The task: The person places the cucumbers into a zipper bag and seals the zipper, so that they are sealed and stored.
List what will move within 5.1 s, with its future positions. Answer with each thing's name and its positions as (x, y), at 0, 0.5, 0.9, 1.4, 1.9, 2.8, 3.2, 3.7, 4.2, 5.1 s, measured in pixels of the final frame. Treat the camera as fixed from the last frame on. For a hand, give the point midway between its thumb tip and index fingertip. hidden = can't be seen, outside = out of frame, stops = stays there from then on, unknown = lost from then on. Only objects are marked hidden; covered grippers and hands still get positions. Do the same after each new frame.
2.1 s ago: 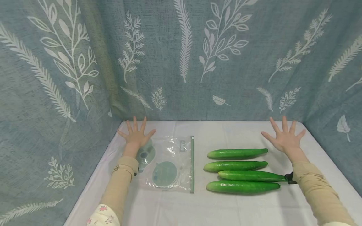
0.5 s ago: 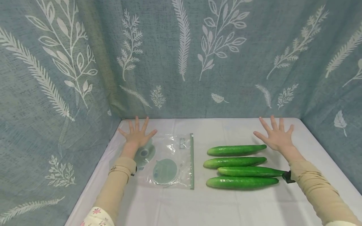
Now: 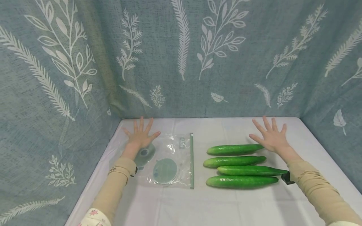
left hand: (150, 124) (155, 127) (160, 129) (166, 133) (175, 139) (186, 153) (186, 160) (186, 164) (186, 165) (181, 158)

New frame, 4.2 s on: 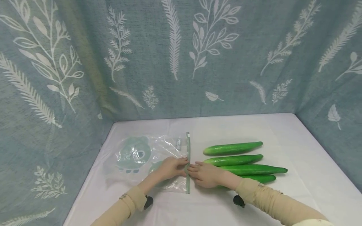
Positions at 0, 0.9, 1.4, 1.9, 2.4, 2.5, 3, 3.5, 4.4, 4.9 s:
left hand: (182, 167) (176, 161) (172, 156) (170, 153) (172, 153) (172, 153) (173, 153) (174, 154) stops
right hand: (182, 172) (182, 173) (182, 173) (182, 172) (181, 172) (182, 172) (182, 172) (181, 170) (194, 159) (211, 156)

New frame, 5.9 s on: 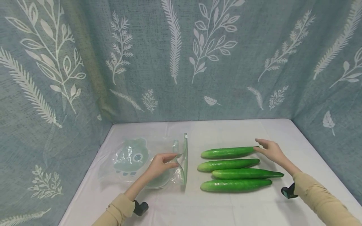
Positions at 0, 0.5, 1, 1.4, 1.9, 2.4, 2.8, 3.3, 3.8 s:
green cucumber: (230, 153) (230, 152) (230, 153) (230, 153) (230, 152) (229, 152) (229, 151) (229, 146) (223, 152)
right hand: (245, 143) (246, 146) (246, 149) (246, 151) (247, 151) (248, 151) (247, 150) (248, 148) (242, 151)

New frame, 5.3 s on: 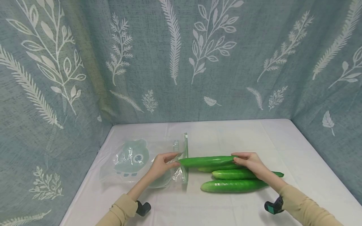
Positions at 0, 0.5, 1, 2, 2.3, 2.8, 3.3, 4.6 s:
green cucumber: (207, 162) (199, 165) (193, 167) (175, 169) (170, 171) (162, 171) stops
right hand: (224, 155) (217, 157) (209, 162) (192, 168) (187, 170) (180, 173) (183, 170) (198, 166)

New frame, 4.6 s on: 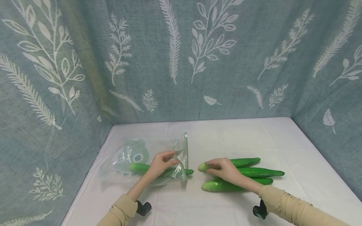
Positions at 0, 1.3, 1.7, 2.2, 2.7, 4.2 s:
right hand: (198, 166) (231, 153) (240, 154) (244, 159) stops

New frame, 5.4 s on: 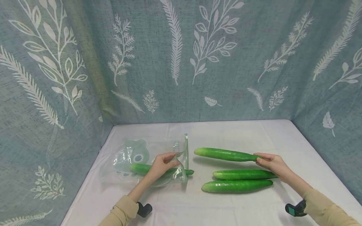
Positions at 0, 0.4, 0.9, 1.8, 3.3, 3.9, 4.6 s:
green cucumber: (226, 154) (225, 157) (221, 158) (207, 164) (183, 165) (173, 164) (162, 163)
right hand: (245, 155) (244, 156) (239, 156) (224, 158) (199, 163) (190, 164) (179, 164)

